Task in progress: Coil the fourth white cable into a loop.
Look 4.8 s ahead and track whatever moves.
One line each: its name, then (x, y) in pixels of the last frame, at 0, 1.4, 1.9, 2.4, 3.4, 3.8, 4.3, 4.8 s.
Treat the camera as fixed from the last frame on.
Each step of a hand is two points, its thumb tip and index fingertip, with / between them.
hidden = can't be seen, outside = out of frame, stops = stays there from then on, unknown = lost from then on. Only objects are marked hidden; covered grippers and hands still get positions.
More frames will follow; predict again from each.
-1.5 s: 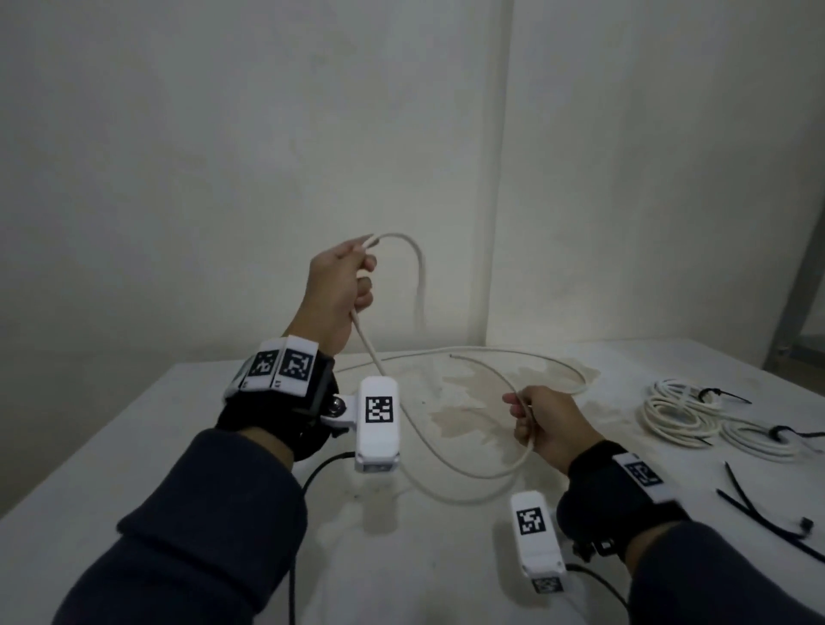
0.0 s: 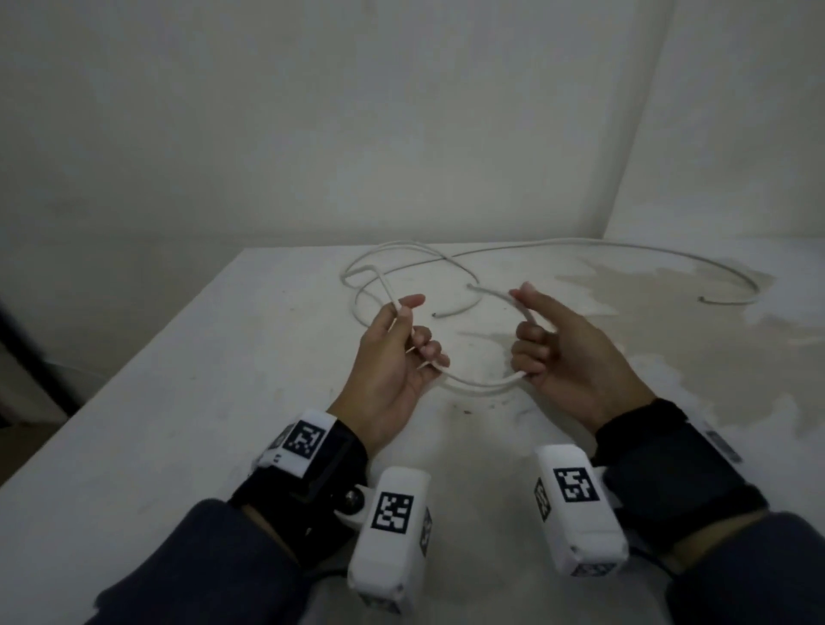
white cable: (376, 273) (393, 337) (429, 318) (437, 348) (458, 333) (472, 339) (491, 319) (518, 308)
left hand: (407, 308)/(427, 302) (450, 319)/(446, 337) (463, 320)/(477, 308) (426, 307)/(437, 296) (472, 320)/(472, 356) (474, 313)/(479, 352) (460, 271)/(472, 309) (480, 281)/(485, 313)
right hand: (515, 291)/(514, 300) (458, 367)/(446, 288) (497, 292)/(481, 305) (499, 299)/(512, 315) (488, 334)/(479, 317) (468, 349)/(458, 319) (488, 305)/(488, 312) (566, 259)/(554, 278)

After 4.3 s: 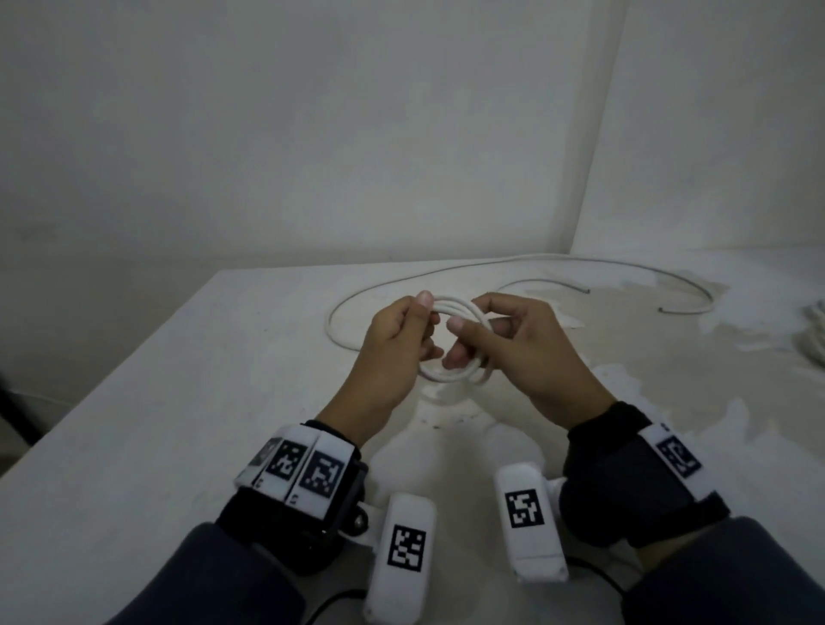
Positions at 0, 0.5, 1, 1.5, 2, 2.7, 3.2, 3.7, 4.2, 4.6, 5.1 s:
white cable: (454, 335) (483, 324) (483, 326) (477, 344) (479, 345) (450, 333) (421, 266) (417, 240) (532, 285) (534, 296) (496, 284)
left hand: (424, 290)/(436, 326) (447, 299)/(453, 329) (446, 311)/(443, 291) (460, 310)/(472, 290) (461, 307)/(491, 301) (457, 263)/(447, 307) (431, 194)/(412, 251) (391, 144)/(406, 209) (456, 340)/(480, 308) (504, 337)/(524, 334) (438, 248)/(454, 271)
right hand: (450, 322)/(451, 328) (525, 276)/(513, 294) (536, 295)/(513, 305) (500, 309)/(519, 321) (494, 314)/(519, 324) (461, 301)/(467, 274) (433, 234)/(440, 233) (440, 181)/(423, 226) (593, 244)/(573, 275) (603, 269)/(581, 293) (543, 255)/(535, 283)

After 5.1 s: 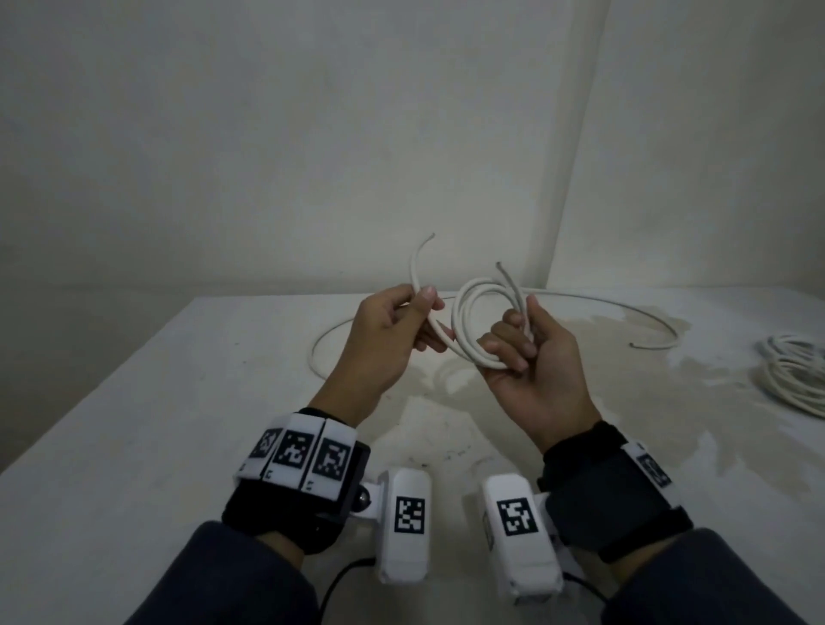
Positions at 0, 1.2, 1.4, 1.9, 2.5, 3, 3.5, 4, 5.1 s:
white cable: (483, 322) (467, 345) (467, 350) (457, 352) (444, 345) (436, 350) (454, 369) (450, 381) (515, 426)
left hand: (428, 286)/(443, 308) (446, 295)/(469, 295) (454, 305)/(480, 304) (454, 302)/(478, 306) (417, 289)/(419, 302) (405, 295)/(427, 308) (433, 326)/(438, 333) (433, 333)/(424, 348) (501, 376)/(505, 394)
right hand: (527, 295)/(521, 322) (499, 297)/(492, 337) (498, 300)/(492, 340) (481, 305)/(464, 293) (472, 317)/(457, 308) (462, 327)/(447, 324) (466, 345)/(471, 332) (464, 351)/(457, 341) (610, 393)/(608, 396)

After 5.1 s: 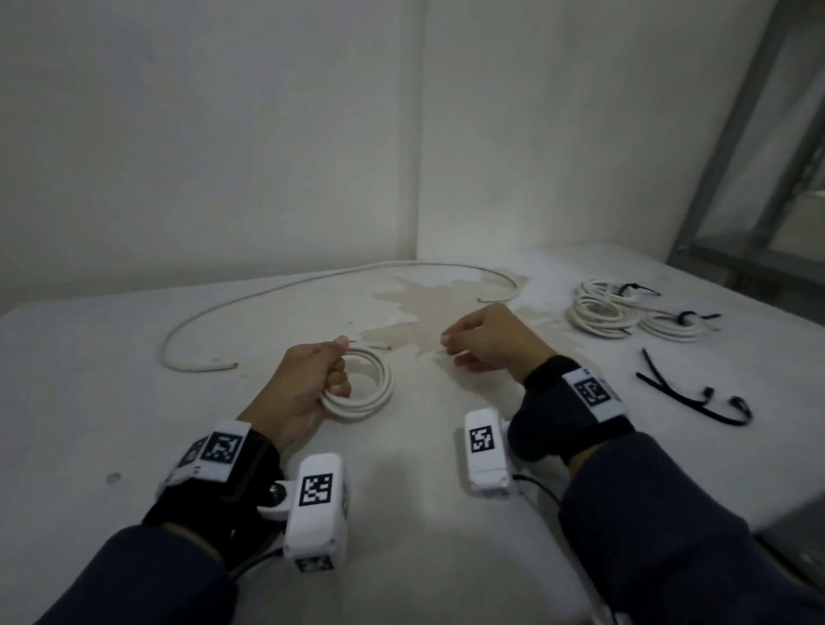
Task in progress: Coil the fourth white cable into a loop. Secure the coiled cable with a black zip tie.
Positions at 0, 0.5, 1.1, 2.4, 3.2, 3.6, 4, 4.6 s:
white cable: (358, 381) (443, 383) (422, 383) (291, 394) (301, 391) stops
black zip tie: (668, 385) (649, 362) (536, 304) (280, 340) (297, 338) (291, 341) (284, 335) (282, 340)
left hand: (345, 339)/(344, 353) (433, 343)/(429, 354) (411, 341)/(417, 351) (280, 348)/(284, 353) (284, 350)/(298, 352) (283, 359)/(294, 360) (300, 346)/(298, 357) (290, 347)/(307, 347)
right hand: (441, 340)/(441, 343) (649, 396)/(654, 387) (518, 316)/(523, 310) (299, 340)/(311, 334) (303, 356)/(312, 345) (299, 360)/(305, 348) (291, 352)/(301, 342) (311, 303)/(294, 308)

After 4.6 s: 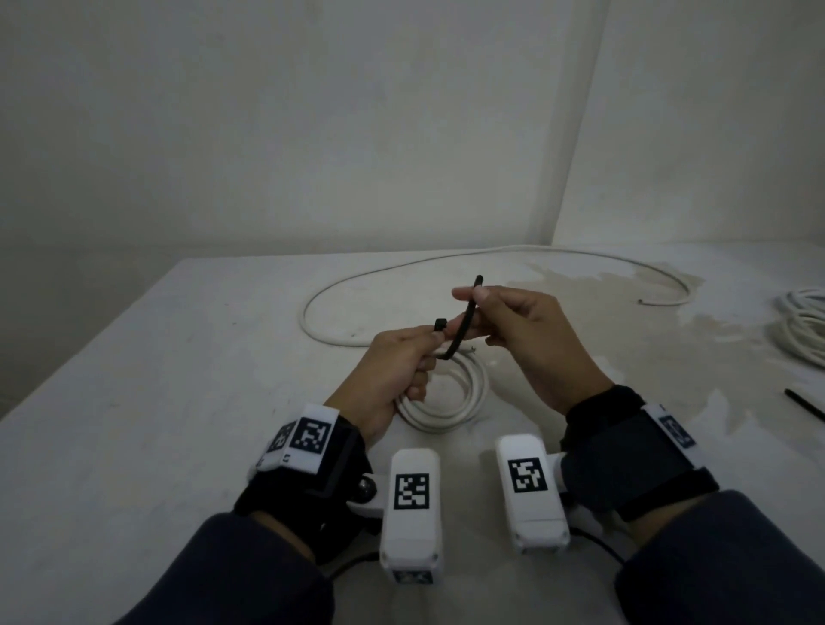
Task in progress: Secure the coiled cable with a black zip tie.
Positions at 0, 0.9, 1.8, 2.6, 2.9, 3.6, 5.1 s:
white cable: (443, 389) (446, 391) (448, 393) (453, 397) (450, 398) (454, 403) (469, 409)
black zip tie: (460, 332) (458, 348) (451, 344) (456, 341) (449, 339) (454, 339) (489, 318)
left hand: (438, 334)/(455, 336) (445, 326)/(456, 339) (445, 329)/(460, 354) (447, 346)/(461, 354) (442, 339)/(467, 344) (447, 346)/(456, 354) (491, 348)/(477, 362)
right hand: (474, 289)/(453, 293) (451, 324)/(440, 313) (446, 334)/(443, 320) (449, 332)/(460, 330) (442, 357)/(448, 326) (449, 356)/(458, 345) (491, 307)/(505, 307)

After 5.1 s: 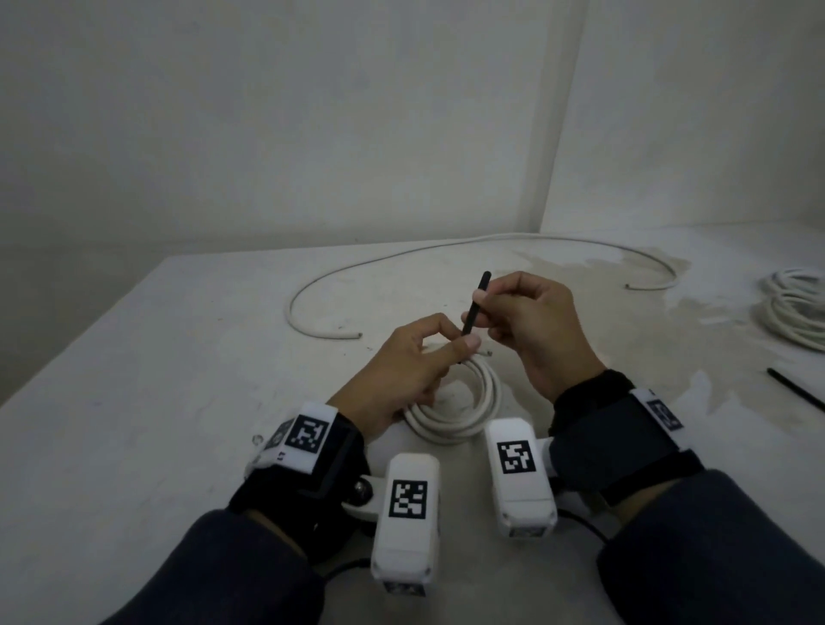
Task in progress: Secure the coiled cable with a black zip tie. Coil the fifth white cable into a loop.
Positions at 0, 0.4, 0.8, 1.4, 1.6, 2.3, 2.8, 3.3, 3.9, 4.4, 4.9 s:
white cable: (454, 397) (448, 404) (445, 404) (669, 298) (725, 272) (741, 275) stops
black zip tie: (474, 307) (472, 320) (462, 311) (689, 235) (756, 221) (761, 248) stops
white cable: (451, 242) (451, 242) (451, 242) (451, 242) (451, 242) (439, 241) (438, 228) (383, 140) (308, 316) (318, 313) (328, 286)
left hand: (474, 336)/(462, 350) (480, 342)/(459, 361) (475, 337)/(455, 361) (661, 243)/(652, 276) (643, 292)/(630, 287) (668, 272)/(665, 279) (446, 154)/(460, 178) (398, 94)/(438, 78) (304, 251)/(255, 259) (412, 314)/(440, 336) (372, 311)/(386, 305)
right hand: (475, 295)/(489, 294) (475, 312)/(489, 311) (498, 311)/(506, 312) (705, 284)/(716, 285) (754, 254)/(771, 263) (682, 218)/(674, 216) (671, 334)/(634, 337) (575, 315)/(571, 318) (547, 301)/(547, 269) (525, 312)/(528, 284) (445, 302)/(485, 316)

